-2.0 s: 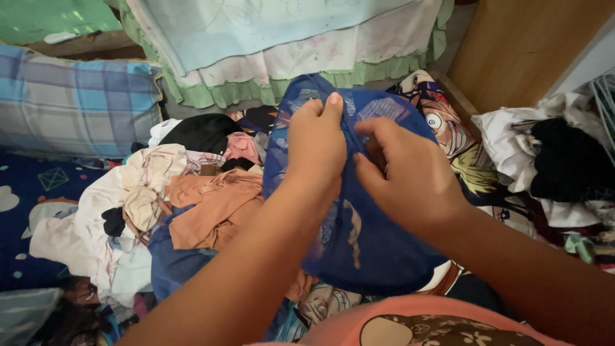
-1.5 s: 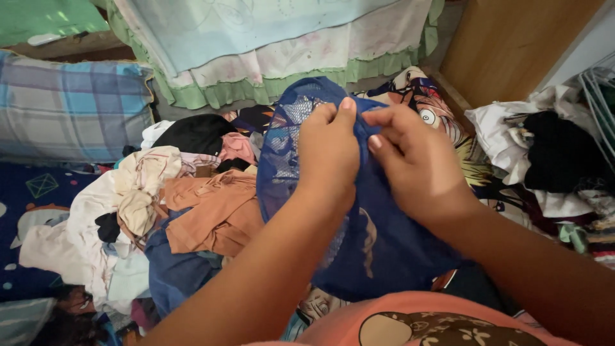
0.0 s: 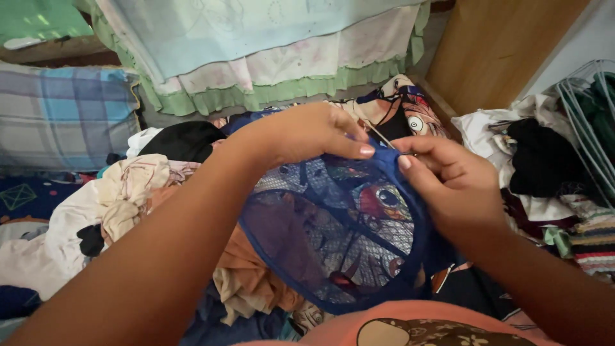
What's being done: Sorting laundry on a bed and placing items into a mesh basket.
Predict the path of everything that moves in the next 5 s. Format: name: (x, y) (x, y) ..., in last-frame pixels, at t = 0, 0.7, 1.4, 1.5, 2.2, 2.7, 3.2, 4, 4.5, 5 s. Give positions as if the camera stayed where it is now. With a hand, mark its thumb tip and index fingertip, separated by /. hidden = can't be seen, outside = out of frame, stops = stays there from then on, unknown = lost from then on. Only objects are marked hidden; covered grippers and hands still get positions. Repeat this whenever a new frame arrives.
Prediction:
blue mesh pop-up laundry basket: (336, 211) (329, 200) (335, 199) (335, 199) (334, 196) (334, 194) (336, 194) (340, 194) (336, 196) (334, 192)
left hand: (368, 154)/(367, 148) (358, 137)/(352, 138) (352, 103)/(347, 122) (352, 100)/(345, 120) (349, 94)/(344, 111) (347, 92)/(346, 105) (344, 86)/(346, 94) (316, 75)/(319, 88) (342, 96)/(339, 108) (355, 94)/(350, 108)
right hand: (404, 163)/(391, 150) (400, 147)/(388, 143) (408, 173)/(400, 151) (412, 173)/(407, 158) (413, 159)/(418, 148) (412, 156)/(427, 151) (415, 143)/(416, 144) (410, 165)/(416, 157) (411, 164)/(419, 165) (406, 155)/(413, 155)

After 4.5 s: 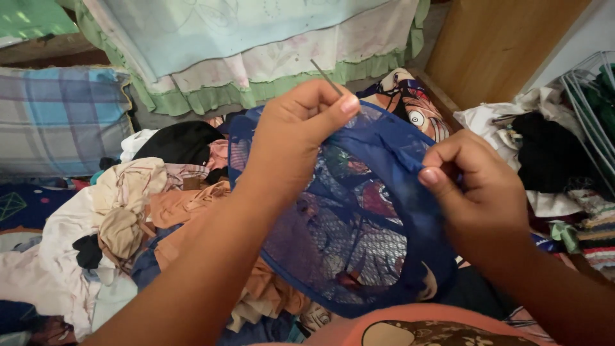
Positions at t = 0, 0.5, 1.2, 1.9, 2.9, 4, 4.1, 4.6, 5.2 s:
blue mesh pop-up laundry basket: (346, 210) (344, 205) (339, 214) (339, 202) (348, 203) (331, 210) (346, 221) (369, 224) (395, 240)
left hand: (351, 105)/(348, 116) (366, 103)/(360, 118) (378, 133)/(367, 138) (382, 111)/(375, 129) (387, 119)/(373, 130) (395, 149)/(364, 131) (412, 161)/(364, 137) (373, 168)/(372, 154) (385, 169)/(378, 164)
right hand: (423, 172)/(432, 173) (418, 163)/(425, 163) (409, 139)/(413, 136) (411, 150)/(415, 146) (374, 89)/(382, 113) (393, 116)/(391, 129) (385, 118)/(386, 131) (395, 94)/(393, 103) (400, 93)/(400, 104)

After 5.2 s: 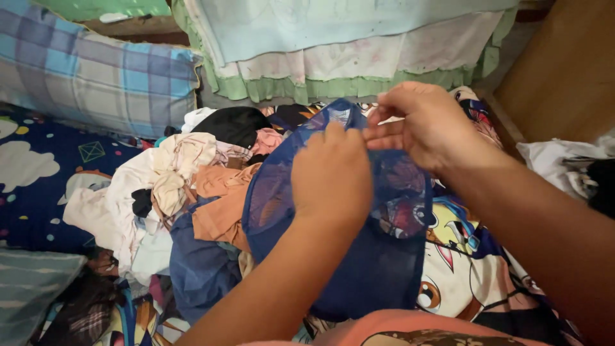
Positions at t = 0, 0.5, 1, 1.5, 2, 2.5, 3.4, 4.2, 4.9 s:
blue mesh pop-up laundry basket: (356, 221) (387, 170) (430, 197) (315, 212) (313, 208) (314, 208) (304, 192) (324, 211) (340, 219)
left hand: (355, 156)/(351, 151) (308, 115)/(313, 105) (360, 47)/(347, 51) (311, 143)/(306, 136) (311, 151)/(305, 143) (318, 158)/(312, 150) (315, 141)/(305, 136) (308, 119)/(304, 111) (299, 116)/(313, 109)
right hand: (386, 93)/(385, 102) (387, 76)/(385, 89) (464, 27)/(462, 21) (350, 141)/(348, 133) (340, 158)/(339, 153) (337, 161)/(340, 158) (341, 174)/(354, 154) (369, 115)/(373, 114) (368, 115)/(371, 119)

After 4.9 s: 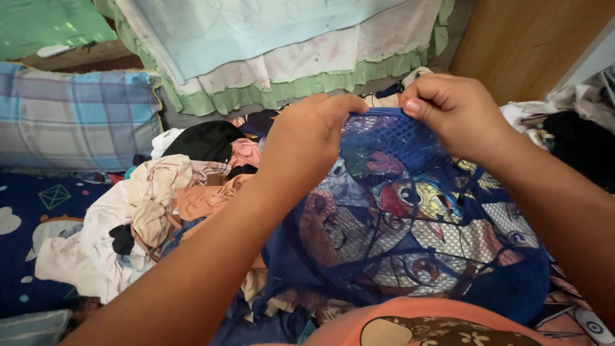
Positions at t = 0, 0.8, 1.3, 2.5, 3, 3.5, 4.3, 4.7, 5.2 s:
blue mesh pop-up laundry basket: (399, 216) (399, 220) (399, 219) (384, 220) (387, 223) (386, 219) (398, 215) (398, 209) (396, 140)
left hand: (344, 116)/(359, 106) (332, 132)/(351, 121) (342, 127)/(359, 118) (349, 131)/(363, 126) (347, 135)/(368, 130) (350, 128)/(363, 120) (344, 126)/(346, 116) (333, 125)/(327, 95) (259, 133)/(240, 126)
right hand: (404, 105)/(405, 109) (395, 113)/(394, 125) (399, 110)/(401, 121) (394, 126)/(396, 126) (393, 129)/(393, 134) (395, 122)/(393, 124) (422, 113)/(419, 114) (426, 105)/(422, 106) (509, 73)/(502, 72)

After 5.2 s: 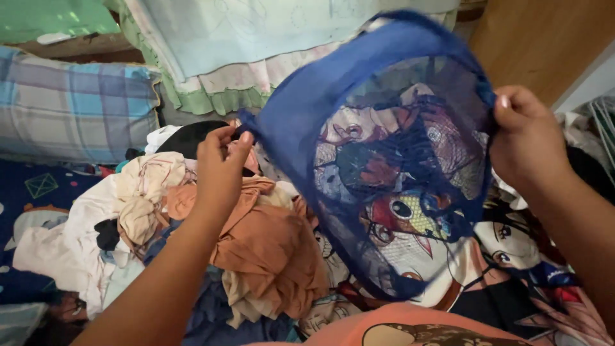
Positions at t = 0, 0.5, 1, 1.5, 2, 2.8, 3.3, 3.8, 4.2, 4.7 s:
blue mesh pop-up laundry basket: (382, 154) (404, 172) (430, 173) (440, 171) (439, 173) (448, 162) (399, 170) (385, 168) (360, 166) (350, 174)
left hand: (250, 138)/(232, 129) (339, 140)/(328, 130) (377, 128)/(376, 117) (401, 121)/(401, 133) (394, 100)/(394, 115) (398, 80)/(400, 93) (390, 104)/(388, 117) (410, 137)/(401, 121) (372, 134)/(364, 128) (363, 147)/(352, 141)
right hand: (493, 98)/(486, 96) (450, 130)/(454, 109) (390, 121)/(396, 111) (398, 89)/(409, 106) (398, 118)/(409, 129) (411, 141)/(421, 137) (434, 155)/(430, 136) (435, 153)/(423, 138) (422, 171)/(426, 155) (410, 163)/(412, 159)

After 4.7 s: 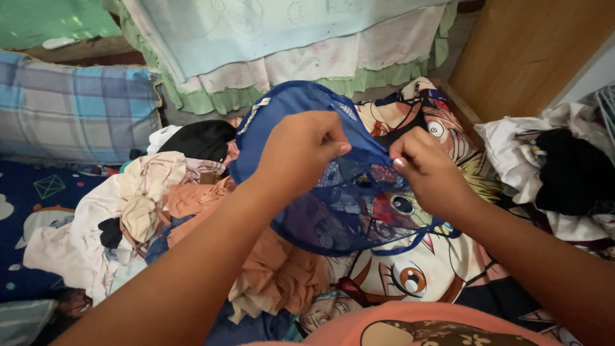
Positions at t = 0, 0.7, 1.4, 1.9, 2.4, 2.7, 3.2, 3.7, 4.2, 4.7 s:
blue mesh pop-up laundry basket: (336, 175) (349, 167) (346, 171) (338, 173) (335, 180) stops
left hand: (347, 148)/(335, 142) (373, 139)/(361, 131) (353, 135)/(344, 126) (345, 134)/(334, 128) (357, 151)/(361, 157) (350, 152)/(346, 157) (354, 151)/(342, 156) (355, 146)/(363, 152) (356, 156)/(352, 159) (358, 150)/(341, 150)
right hand: (397, 162)/(399, 157) (385, 144)/(390, 140) (387, 131)/(388, 128) (387, 132)/(383, 126) (397, 139)/(394, 137) (392, 152)/(390, 147) (393, 149)/(391, 144) (402, 154)/(398, 150) (400, 159)/(394, 156) (400, 152)/(390, 148)

